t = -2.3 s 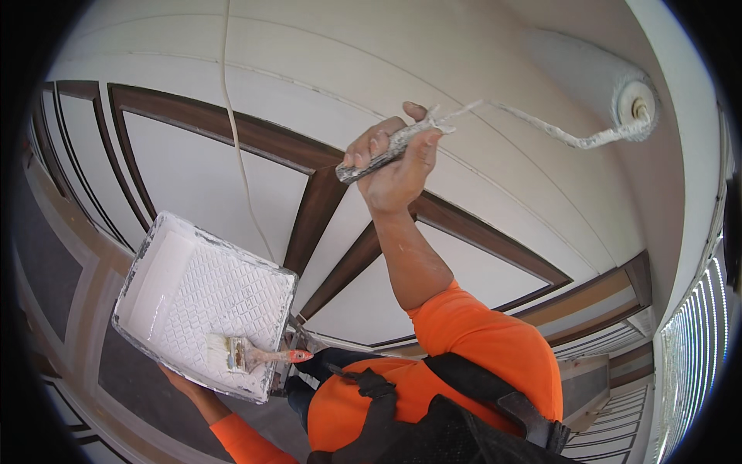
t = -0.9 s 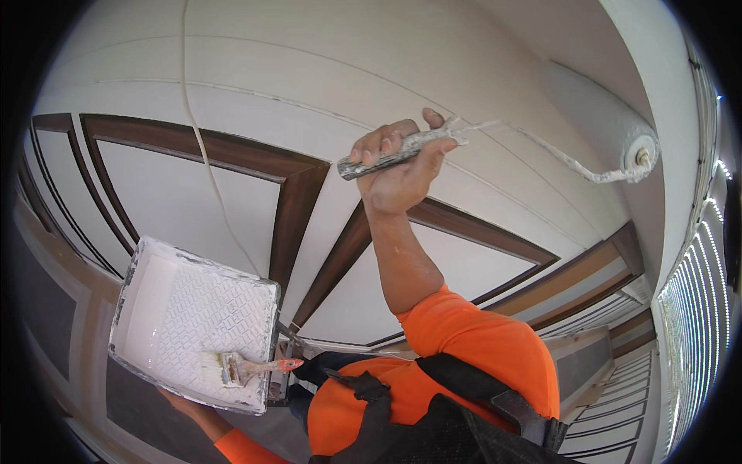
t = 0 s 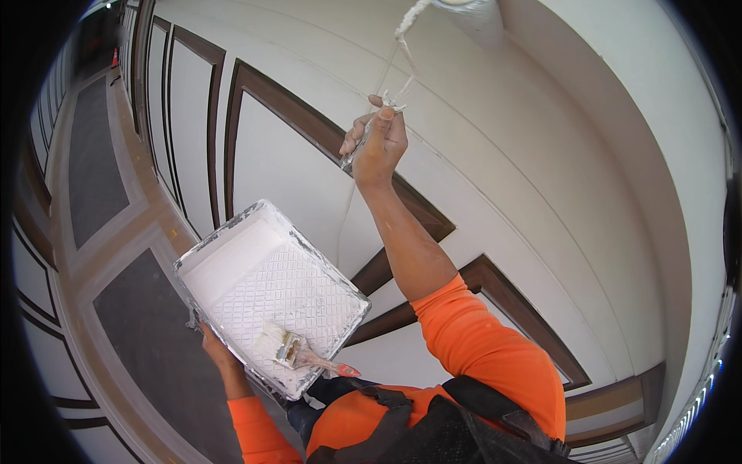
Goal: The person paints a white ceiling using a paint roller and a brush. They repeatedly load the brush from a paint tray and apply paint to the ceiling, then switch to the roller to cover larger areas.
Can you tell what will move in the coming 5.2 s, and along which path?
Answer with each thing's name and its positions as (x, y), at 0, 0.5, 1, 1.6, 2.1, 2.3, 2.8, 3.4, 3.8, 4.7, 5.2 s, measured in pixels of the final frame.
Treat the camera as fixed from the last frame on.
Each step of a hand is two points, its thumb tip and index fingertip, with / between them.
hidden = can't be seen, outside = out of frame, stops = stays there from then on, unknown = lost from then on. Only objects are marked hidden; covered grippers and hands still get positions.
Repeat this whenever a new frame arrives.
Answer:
paint roller: (409, 72) (389, 58) (537, 167) (336, 36) (264, 23) (285, 24) (449, 109) (553, 252) (485, 145) (345, 54) (376, 37)
left hand: (200, 316)/(219, 311) (200, 314)/(216, 307) (200, 313)/(215, 305) (203, 314)/(216, 305) (205, 317)/(221, 310) (204, 316)/(220, 309) (200, 315)/(215, 308) (201, 322)/(216, 314) (205, 319)/(219, 311) (192, 313)/(203, 298) (190, 312)/(204, 295)
right hand: (390, 107)/(367, 102) (370, 107)/(350, 103) (476, 185)/(452, 152) (319, 80)/(302, 85) (262, 40)/(256, 64) (277, 55)/(272, 66) (415, 147)/(392, 130) (497, 259)/(475, 230) (447, 195)/(436, 177) (375, 123)/(364, 113) (393, 99)/(377, 95)

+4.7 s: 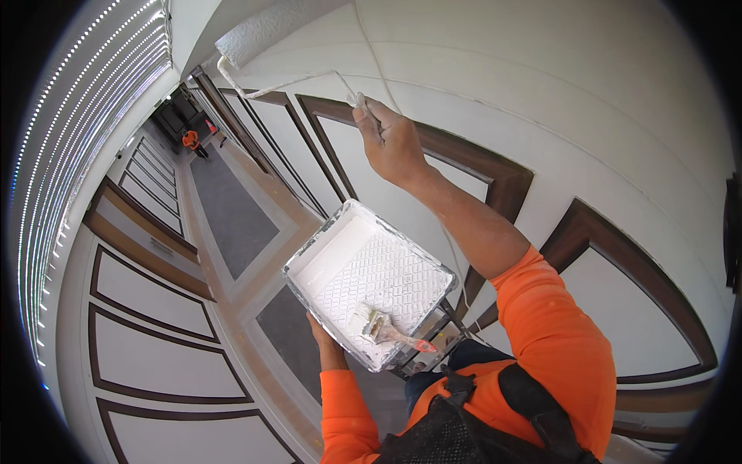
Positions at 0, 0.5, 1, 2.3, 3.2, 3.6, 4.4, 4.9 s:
paint roller: (299, 79) (318, 46) (375, 48) (401, 54) (622, 111) (469, 61) (714, 187) (481, 55)
right hand: (358, 112)/(359, 105) (369, 80)/(369, 81) (423, 103)/(415, 93) (442, 109)/(421, 92) (596, 155)/(567, 105) (511, 132)/(481, 98) (659, 187)/(640, 123) (470, 115)/(444, 90)

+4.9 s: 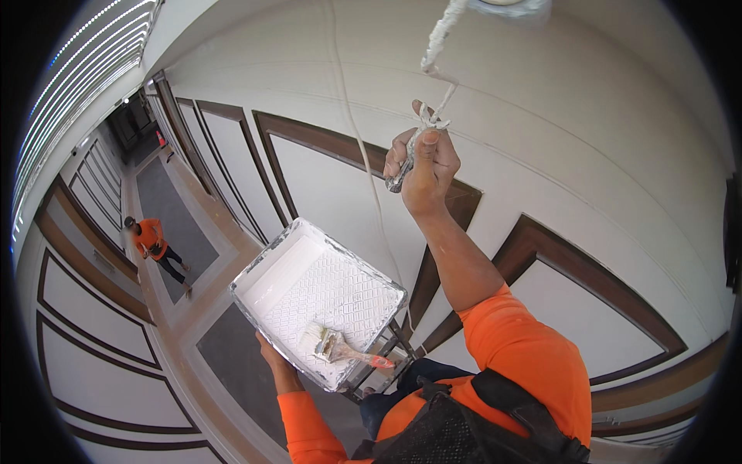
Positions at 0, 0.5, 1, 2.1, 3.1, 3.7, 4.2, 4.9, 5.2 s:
paint roller: (446, 79) (294, 67) (321, 64) (232, 76) (239, 74) (240, 74) (262, 77) (308, 296) (318, 306)
left hand: (257, 327)/(271, 317) (260, 329)/(278, 323) (265, 327)/(280, 322) (268, 329)/(283, 325) (270, 332)/(286, 328) (269, 334)/(284, 329) (266, 334)/(284, 330) (266, 329)/(281, 327) (262, 326)/(280, 323)
right hand: (432, 131)/(408, 109) (304, 113)/(295, 115) (323, 127)/(317, 113) (237, 113)/(237, 125) (240, 101)/(241, 112) (240, 96)/(242, 109) (259, 100)/(261, 112) (356, 283)/(355, 279) (383, 332)/(378, 321)

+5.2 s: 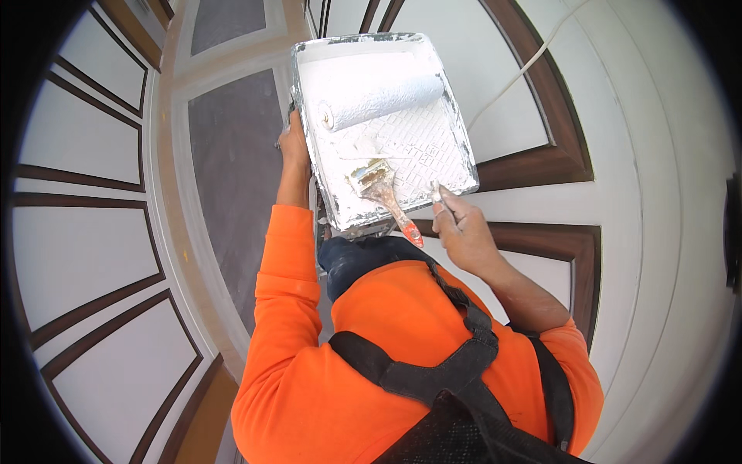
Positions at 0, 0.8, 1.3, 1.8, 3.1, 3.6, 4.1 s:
left hand: (296, 109)/(313, 117) (293, 111)/(310, 113) (283, 112)/(300, 116) (280, 110)/(295, 108) unknown
right hand: (437, 208)/(434, 191) (480, 195)/(478, 219) (424, 154)/(414, 159) (425, 158)/(413, 158) (440, 148)/(412, 150) (440, 150)/(408, 145) (448, 162)/(442, 146)

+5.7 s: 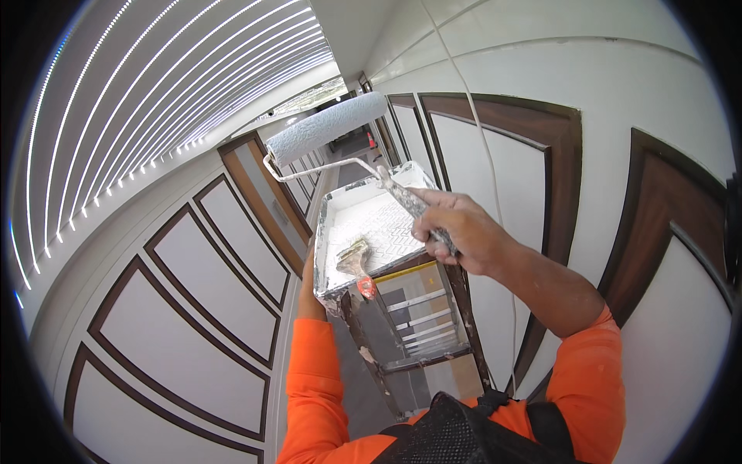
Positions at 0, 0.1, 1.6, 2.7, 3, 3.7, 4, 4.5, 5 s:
paint roller: (348, 161) (350, 155) (364, 19) (363, 4) (358, 9) outside outside outside outside
left hand: (326, 232)/(345, 227) (323, 235)/(343, 229) (329, 309)/(332, 309) (330, 304)/(337, 305) (332, 306)/(337, 307) (335, 303)/(338, 304) (329, 297)/(337, 301) (324, 296)/(334, 298) (316, 297)/(319, 292)
right hand: (414, 221)/(401, 201) (412, 205)/(402, 191) (376, 41)/(379, 38) (379, 44)/(388, 29) (377, 42)/(382, 31) (410, 32)/(411, 17) (423, 24)/(423, 6) (412, 30)/(412, 14) (401, 33)/(405, 17)

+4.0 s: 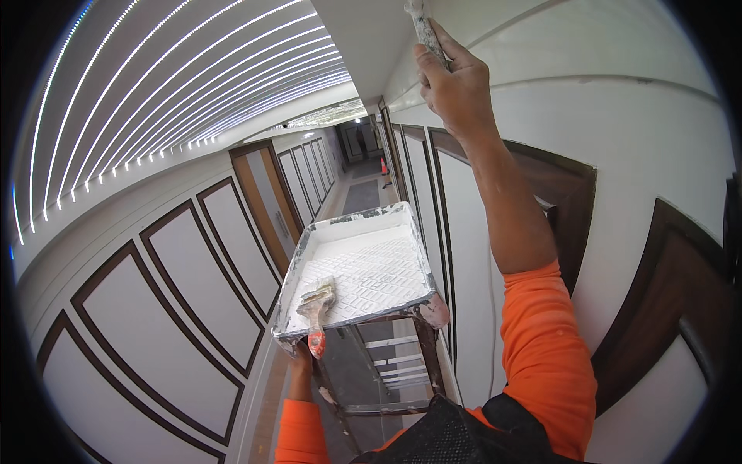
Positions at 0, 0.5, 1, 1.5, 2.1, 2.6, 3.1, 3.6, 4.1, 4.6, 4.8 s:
paint roller: (417, 14) (396, 1) (378, 7) outside (324, 22) (349, 165) (358, 203) (354, 255) (342, 281) (299, 264) (299, 264)
paint brush with orange-tipped handle: (317, 311) (317, 311) (317, 311) (317, 311) (317, 311) (317, 311) (317, 311) (317, 311) (317, 311) (304, 295) (295, 266)
left hand: (299, 330)/(307, 335) (294, 328)/(305, 331) (286, 326)/(291, 322) (296, 316)/(312, 318) (302, 313)/(321, 318) (301, 315)/(330, 321) (293, 318)/(330, 328) (292, 320)/(325, 329) (292, 321)/(335, 325) (290, 326)/(328, 332) (295, 326)/(333, 332)
right hand: (418, 51)/(423, 31) (407, 57)/(413, 40) (397, 61)/(407, 42) (454, 13)/outside (412, 191)/(428, 109) (414, 232)/(412, 207) (412, 237)/(410, 225) (389, 263)/(389, 252) (374, 309)/(374, 281) (307, 312)/(293, 298) (283, 269)/(289, 253)

